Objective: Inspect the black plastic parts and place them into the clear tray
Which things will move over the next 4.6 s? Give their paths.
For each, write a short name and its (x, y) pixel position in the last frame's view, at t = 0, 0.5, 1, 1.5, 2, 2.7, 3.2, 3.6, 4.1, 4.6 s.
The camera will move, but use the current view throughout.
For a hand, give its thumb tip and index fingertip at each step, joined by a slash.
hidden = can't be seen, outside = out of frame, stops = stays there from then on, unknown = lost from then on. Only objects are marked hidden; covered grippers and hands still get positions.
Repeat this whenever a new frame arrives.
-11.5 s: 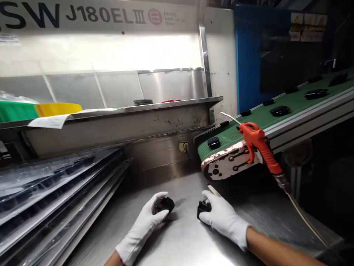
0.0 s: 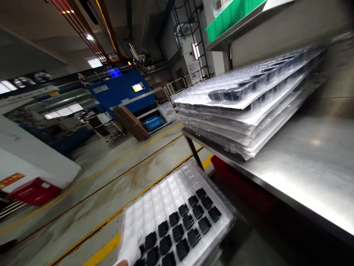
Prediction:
black plastic part: hidden hidden (222, 70) (229, 72) hidden hidden hidden hidden hidden hidden

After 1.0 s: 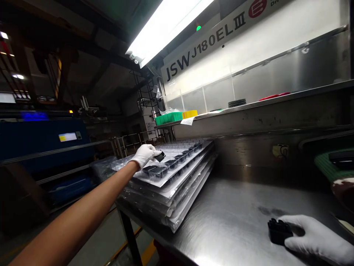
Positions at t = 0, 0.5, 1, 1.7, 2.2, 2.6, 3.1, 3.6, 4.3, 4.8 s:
black plastic part: (280, 232) (283, 230) (284, 232) (288, 196) (278, 192) (277, 194) (275, 193) (275, 193) (274, 193) (280, 197)
black plastic part: (342, 159) (342, 159) (342, 159) (342, 159) (342, 159) (332, 152) (341, 161) (313, 161) (307, 207) (309, 199)
right hand: (290, 245)/(285, 240) (295, 244)/(285, 235) (296, 245)/(286, 235) (292, 202)/(289, 194) (294, 201)/(287, 188) (321, 141)/(343, 144) (317, 154)/(327, 155) (315, 173)/(314, 168) (306, 204)/(311, 196) (296, 212)/(292, 205)

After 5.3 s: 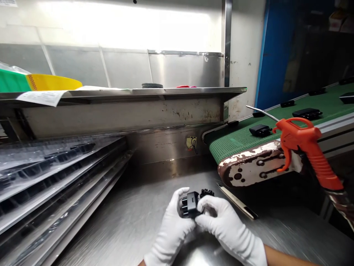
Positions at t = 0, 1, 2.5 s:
left hand: (200, 220)/(188, 191) (200, 214)/(194, 197) (195, 214)/(190, 194)
right hand: (198, 220)/(201, 217) (196, 217)/(204, 219) (194, 210)/(205, 224)

